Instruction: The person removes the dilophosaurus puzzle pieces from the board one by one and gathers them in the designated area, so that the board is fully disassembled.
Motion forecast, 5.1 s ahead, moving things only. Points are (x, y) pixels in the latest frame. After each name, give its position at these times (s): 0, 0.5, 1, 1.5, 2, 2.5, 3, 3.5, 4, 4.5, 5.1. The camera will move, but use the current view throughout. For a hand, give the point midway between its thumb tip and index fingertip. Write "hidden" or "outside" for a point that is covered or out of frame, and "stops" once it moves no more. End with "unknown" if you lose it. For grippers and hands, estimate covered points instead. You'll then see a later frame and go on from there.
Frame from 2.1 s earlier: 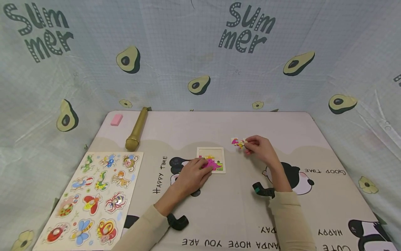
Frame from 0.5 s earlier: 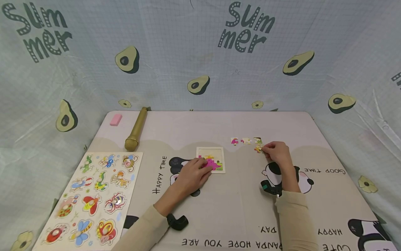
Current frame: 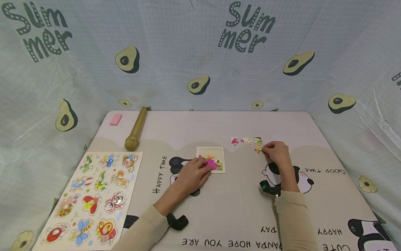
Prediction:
yellow and pink puzzle piece: (210, 160) (210, 160) (210, 160) (210, 160) (210, 160) (210, 160) (210, 160) (210, 159) (210, 158) (214, 154) (223, 149)
right hand: (261, 149) (260, 144) (246, 142) (232, 144) (219, 151) (212, 157) (210, 159) (210, 157) (209, 156) (213, 152) (223, 147)

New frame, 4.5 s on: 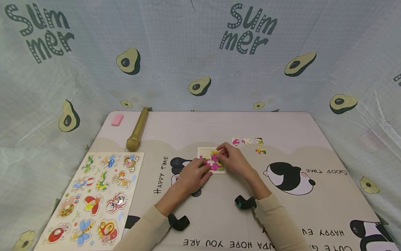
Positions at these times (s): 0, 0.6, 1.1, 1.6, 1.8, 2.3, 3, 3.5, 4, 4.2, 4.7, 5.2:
yellow and pink puzzle piece: (215, 155) (224, 150) (235, 147) (245, 145) (247, 146) (248, 149) (249, 149) (248, 149) (249, 149) (249, 149) hidden hidden
right hand: (214, 153) (224, 148) (235, 144) (246, 144) (248, 144) (248, 147) (250, 147) (250, 147) (246, 149) (247, 149) (243, 145) (229, 147)

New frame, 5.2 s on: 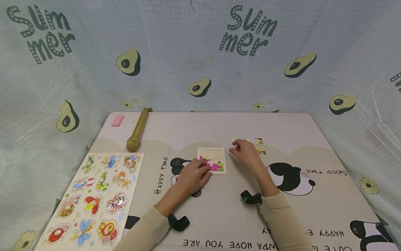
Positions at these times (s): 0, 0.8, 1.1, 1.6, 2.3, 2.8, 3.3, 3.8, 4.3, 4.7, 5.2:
pink puzzle piece with green patch: (203, 158) (203, 158) (203, 158) (203, 158) (203, 160) (203, 160) (204, 160) (206, 158) (213, 157) (220, 152) (233, 148)
right hand: (229, 147) (213, 153) (209, 154) (205, 158) (203, 160) (204, 158) (204, 158) (206, 156) (212, 152) (220, 148) (233, 145)

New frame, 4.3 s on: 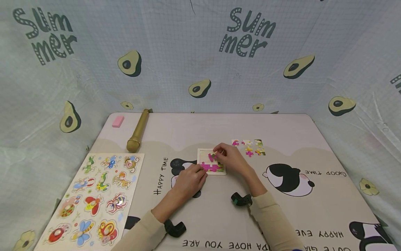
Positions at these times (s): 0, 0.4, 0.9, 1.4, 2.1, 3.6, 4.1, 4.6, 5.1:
pink puzzle piece with green patch: (213, 157) (220, 152) (233, 148) (238, 150) stops
right hand: (212, 153) (220, 149) (233, 146) (239, 148) (238, 151) (238, 148) (233, 147) (226, 155) (218, 165)

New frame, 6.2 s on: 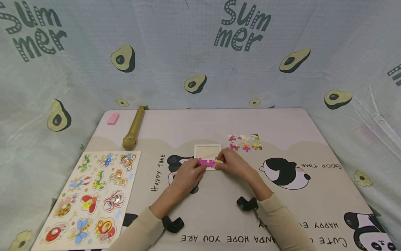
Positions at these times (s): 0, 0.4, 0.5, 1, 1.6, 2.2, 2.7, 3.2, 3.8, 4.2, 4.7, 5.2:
green corner puzzle piece: (218, 162) (218, 161) (218, 159) (217, 161) (222, 158) (234, 156) (246, 155) (255, 155) (260, 156) stops
right hand: (214, 163) (214, 162) (214, 161) (215, 160) (221, 155) (232, 154) (246, 153) (256, 153) (261, 154) (261, 154) (260, 155) (257, 156)

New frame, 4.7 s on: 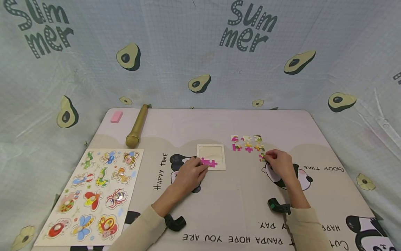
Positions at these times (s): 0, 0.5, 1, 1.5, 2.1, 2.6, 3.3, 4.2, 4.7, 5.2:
magenta puzzle piece: (212, 163) (212, 163) (212, 163) (212, 163) (212, 163) (212, 163) (211, 164) (212, 162) (221, 155) (234, 150)
right hand: (263, 156) (260, 157) (257, 151) (239, 146) (222, 151) (213, 159) (210, 164) (212, 160) (222, 153) (234, 148)

